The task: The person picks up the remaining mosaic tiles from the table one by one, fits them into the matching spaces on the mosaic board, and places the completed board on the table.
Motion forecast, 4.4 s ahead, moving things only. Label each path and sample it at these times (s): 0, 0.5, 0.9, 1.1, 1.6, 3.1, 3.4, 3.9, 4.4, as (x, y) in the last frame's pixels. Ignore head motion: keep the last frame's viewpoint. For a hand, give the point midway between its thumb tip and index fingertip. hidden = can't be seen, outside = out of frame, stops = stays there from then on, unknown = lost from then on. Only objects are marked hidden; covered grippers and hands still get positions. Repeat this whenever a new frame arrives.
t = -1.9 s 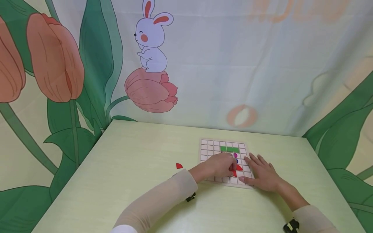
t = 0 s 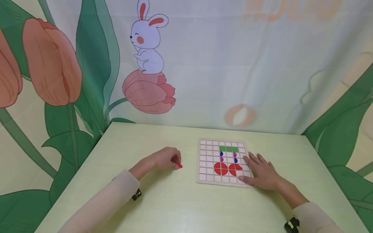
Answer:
red quarter-circle mosaic tile: (180, 166) (193, 161) (216, 160) (225, 161) (238, 167) hidden hidden hidden hidden
left hand: (180, 162) (192, 158) (214, 159) (223, 160) (234, 162) (236, 165) (236, 166) stops

